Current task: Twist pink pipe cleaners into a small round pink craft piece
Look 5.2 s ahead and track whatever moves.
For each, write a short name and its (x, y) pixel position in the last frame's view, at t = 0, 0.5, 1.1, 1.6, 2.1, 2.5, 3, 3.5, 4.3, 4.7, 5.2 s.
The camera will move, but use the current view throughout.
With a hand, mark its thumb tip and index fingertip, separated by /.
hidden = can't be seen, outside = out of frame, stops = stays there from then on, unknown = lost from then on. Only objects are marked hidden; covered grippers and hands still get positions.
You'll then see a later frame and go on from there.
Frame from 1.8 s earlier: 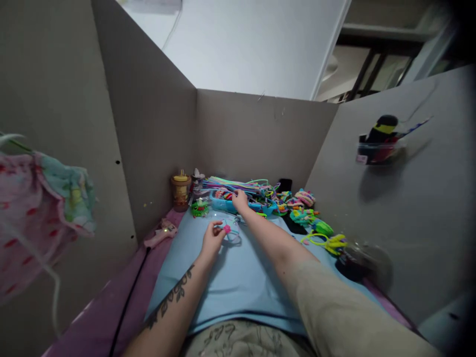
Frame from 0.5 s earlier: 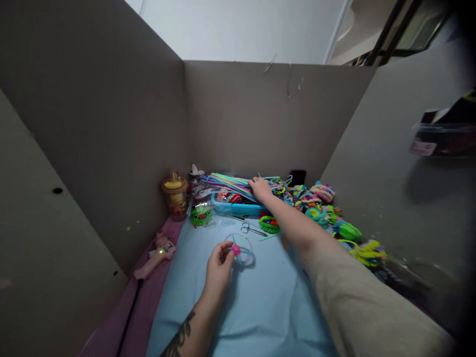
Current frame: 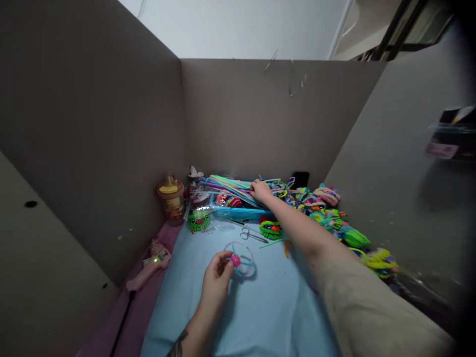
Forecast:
round wire frame craft piece with pink woven center: (237, 259) (238, 260) (233, 253) (223, 248) (231, 249) (232, 238) (230, 251) (235, 257) (239, 259) stops
long pink pipe cleaner: hidden (252, 184) (270, 158) (248, 255) (247, 270) (276, 275) (291, 265) (290, 282) (290, 286) (291, 288) (302, 301)
left hand: (236, 260)/(233, 254) (236, 260)/(232, 255) (232, 258)/(226, 247) (208, 247)/(217, 239) (207, 249)/(222, 241) (203, 245)/(223, 236) (232, 256)/(225, 243) (239, 264)/(231, 251) (241, 266)/(240, 260) (239, 265)/(238, 258) (237, 268)/(238, 270)
right hand: (251, 192)/(252, 191) (267, 184)/(268, 185) (288, 179)/(286, 180) (281, 247)/(277, 249) (246, 274)/(245, 261) (238, 271)/(236, 263) (260, 257)/(248, 249) (251, 264)/(249, 265) (249, 267)/(247, 269) (246, 267)/(245, 268) (245, 268)/(244, 254)

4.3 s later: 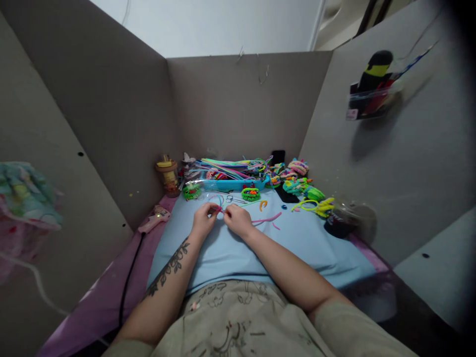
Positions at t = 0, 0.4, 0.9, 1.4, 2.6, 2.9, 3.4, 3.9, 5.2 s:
long pink pipe cleaner: (255, 221) (256, 222) (260, 226) (262, 225) (262, 230) (266, 231) (277, 236) (290, 251) hidden
left hand: (220, 211)/(219, 208) (219, 212)/(218, 208) (216, 209)/(217, 211) (217, 211)/(218, 212) (216, 208)/(213, 200) (217, 210)/(214, 202) (217, 211)/(216, 203) stops
right hand: (227, 214)/(226, 216) (224, 213)/(225, 215) (222, 211)/(222, 204) (220, 211)/(221, 206) (219, 217)/(220, 210) (221, 215)/(221, 212) (221, 214)/(223, 215) (222, 213)/(225, 218) (223, 214)/(221, 215)

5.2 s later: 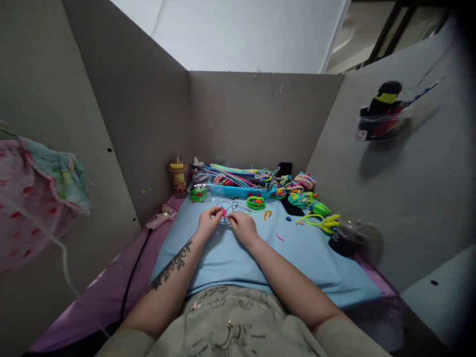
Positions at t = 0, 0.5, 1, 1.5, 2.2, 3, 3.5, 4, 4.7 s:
round wire frame craft piece with pink woven center: (225, 212) (226, 214) (227, 214) (225, 210) (222, 208) (227, 211) (223, 207) (225, 207) (213, 201)
long pink pipe cleaner: hidden hidden (256, 216) (242, 209) (242, 210) (245, 225) (245, 207) (247, 205) (232, 194)
left hand: (223, 211)/(223, 210) (226, 214)/(227, 212) (229, 219)/(227, 210) (227, 215)/(226, 210) (221, 212)/(221, 209) (226, 217)/(227, 213) (225, 212)/(223, 210) (225, 213)/(224, 211) (218, 207)/(213, 204)
right hand: (229, 218)/(226, 218) (232, 216)/(229, 218) (234, 214)/(232, 214) (254, 207)/(248, 206) (253, 202)/(253, 200) (241, 210)/(240, 209) (234, 215)/(236, 206) (230, 213)/(234, 216) (242, 208)/(245, 211)

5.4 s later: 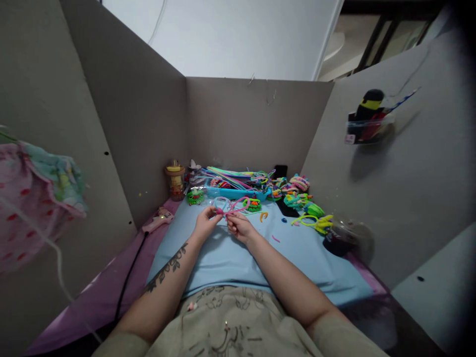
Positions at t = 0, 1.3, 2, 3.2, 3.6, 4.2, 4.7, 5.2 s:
round wire frame craft piece with pink woven center: (220, 209) (217, 208) (217, 209) (217, 209) (214, 207) (210, 206) (220, 213) (223, 216)
long pink pipe cleaner: (242, 203) (229, 208) (228, 209) (224, 212) (223, 220) (239, 199) (244, 204) (238, 197)
left hand: (223, 215)/(220, 212) (219, 213)/(215, 209) (218, 214)/(215, 212) (219, 214)/(215, 212) (216, 210)/(213, 210) (212, 208)/(207, 207) (223, 214)/(218, 212) (227, 220)/(224, 218)
right hand: (226, 216)/(229, 218) (233, 214)/(230, 208) (232, 214)/(230, 213) (231, 224)/(220, 211) (227, 229)/(217, 213) (222, 232)/(214, 228) (225, 221)/(221, 220) (232, 216)/(230, 219)

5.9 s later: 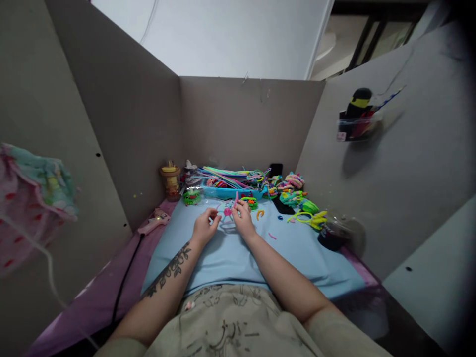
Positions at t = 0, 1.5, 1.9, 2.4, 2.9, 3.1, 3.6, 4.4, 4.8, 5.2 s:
round wire frame craft piece with pink woven center: (227, 212) (218, 213) (220, 214) (223, 214) (221, 211) (215, 207) (185, 200) (219, 213) stops
long pink pipe cleaner: (237, 198) (240, 207) (240, 217) (238, 219) (233, 206) (226, 202) (201, 224) (229, 240) (233, 239) (237, 239)
left hand: (221, 217)/(219, 213) (219, 217)/(216, 211) (220, 219)/(220, 213) (221, 218)/(220, 216) (219, 216)/(217, 212) (216, 213)/(213, 209) (189, 203)/(183, 203) (222, 217)/(217, 213) stops
right hand: (233, 209)/(231, 213) (248, 202)/(246, 200) (238, 205)/(236, 205) (227, 214)/(231, 214) (222, 219)/(228, 210) (220, 218)/(224, 213) (214, 241)/(212, 239) (226, 216)/(222, 214) (224, 216)/(220, 214) (226, 215)/(224, 217)

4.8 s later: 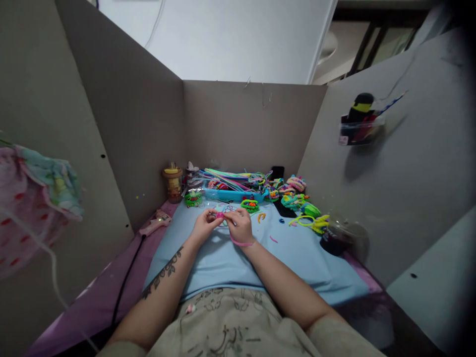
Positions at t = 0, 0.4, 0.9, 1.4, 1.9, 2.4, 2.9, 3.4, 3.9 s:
long pink pipe cleaner: (234, 241) (238, 241) (227, 230) (236, 218) (220, 198) (234, 207) (235, 203) (240, 205) (238, 206)
right hand: (226, 218)/(221, 216) (227, 217)/(225, 219) (232, 221)/(223, 214) (221, 226)/(217, 228) (222, 224)/(220, 219) (229, 216)/(230, 217) (228, 218)/(230, 220) (232, 212)/(233, 213) (229, 213)/(231, 215)

